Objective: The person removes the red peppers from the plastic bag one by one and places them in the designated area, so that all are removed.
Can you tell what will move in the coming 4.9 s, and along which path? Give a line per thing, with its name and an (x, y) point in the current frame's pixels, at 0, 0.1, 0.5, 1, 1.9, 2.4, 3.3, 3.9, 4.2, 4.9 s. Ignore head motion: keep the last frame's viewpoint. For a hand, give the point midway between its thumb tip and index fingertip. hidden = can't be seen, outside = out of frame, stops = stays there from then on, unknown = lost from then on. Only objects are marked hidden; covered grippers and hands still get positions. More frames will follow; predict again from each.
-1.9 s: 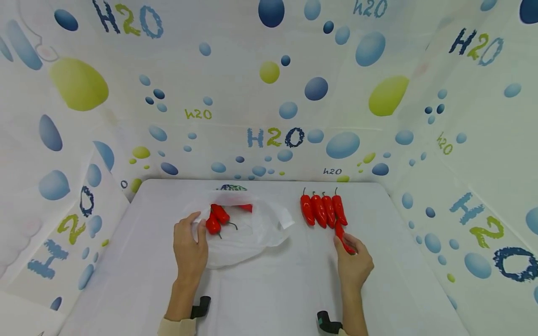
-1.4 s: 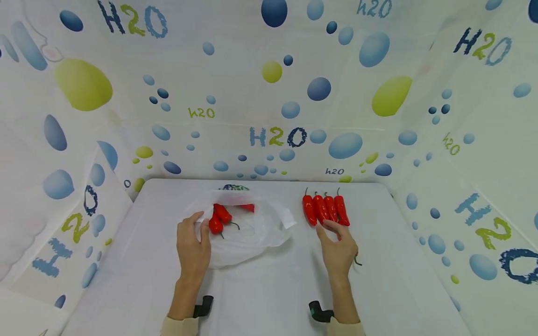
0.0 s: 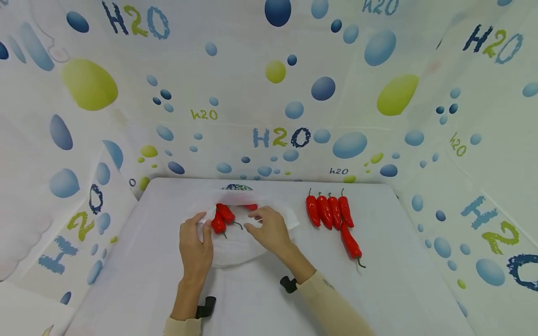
red pepper: (226, 214) (226, 214) (226, 214) (226, 214) (226, 213) (226, 213) (229, 212) (231, 212) (233, 212) (237, 212)
right hand: (241, 220) (238, 220) (233, 217) (229, 215) (225, 219) (225, 221) (229, 219) (232, 216) (234, 218) (240, 219)

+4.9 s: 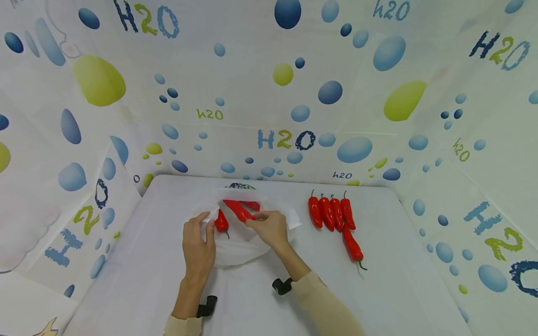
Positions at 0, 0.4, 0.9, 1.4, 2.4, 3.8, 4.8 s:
red pepper: (240, 211) (246, 210) (257, 208) (271, 208) (299, 206) (327, 226) (341, 239)
right hand: (244, 218) (250, 218) (260, 217) (274, 216) (301, 217) (326, 238) (337, 252)

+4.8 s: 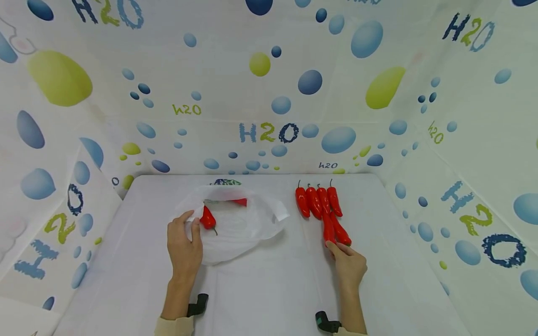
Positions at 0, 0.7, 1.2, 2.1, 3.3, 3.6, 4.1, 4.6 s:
right hand: (326, 242) (326, 243) (326, 243) (324, 241) (273, 223) (251, 220) (229, 217) (213, 220)

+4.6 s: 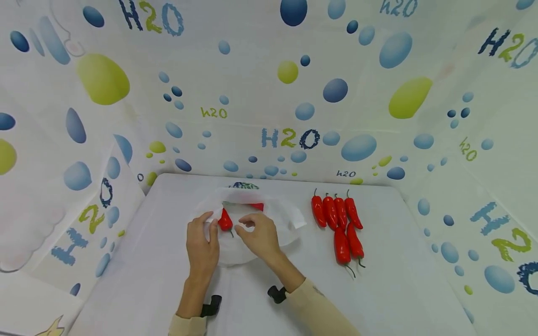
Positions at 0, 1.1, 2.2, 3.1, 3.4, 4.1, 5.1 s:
red pepper: (225, 221) (225, 221) (225, 221) (227, 220) (229, 219) (236, 214) (266, 206)
right hand: (232, 224) (222, 225) (222, 225) (225, 229) (227, 227) (239, 224) (270, 217)

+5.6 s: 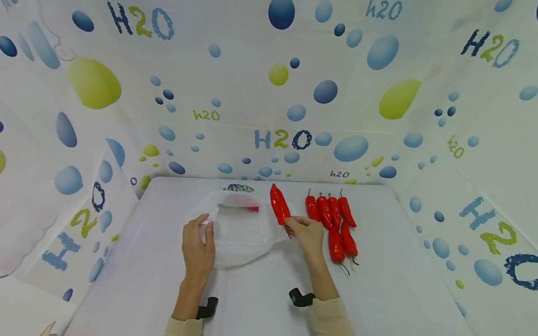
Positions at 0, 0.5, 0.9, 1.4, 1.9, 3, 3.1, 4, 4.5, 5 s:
red pepper: (280, 205) (295, 209) (309, 214) (321, 227) (325, 235) (324, 243) stops
right hand: (282, 217) (297, 221) (310, 226) (319, 238) (322, 246) (328, 254) (329, 254) (317, 232) (297, 215) (272, 209)

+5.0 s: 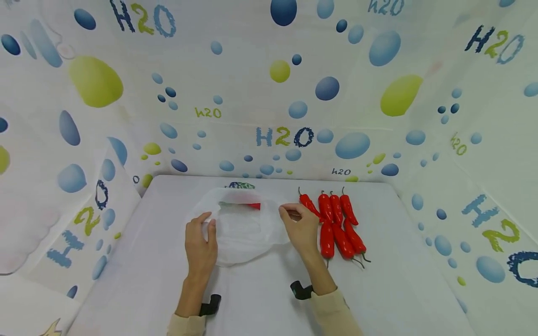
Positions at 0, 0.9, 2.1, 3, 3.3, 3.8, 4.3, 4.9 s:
red pepper: (252, 205) (252, 205) (252, 206) (254, 205) (249, 205) (249, 209) (259, 212) (277, 213)
right hand: (274, 207) (249, 209) (247, 209) (251, 207) (252, 205) (254, 203) (264, 199) (285, 196)

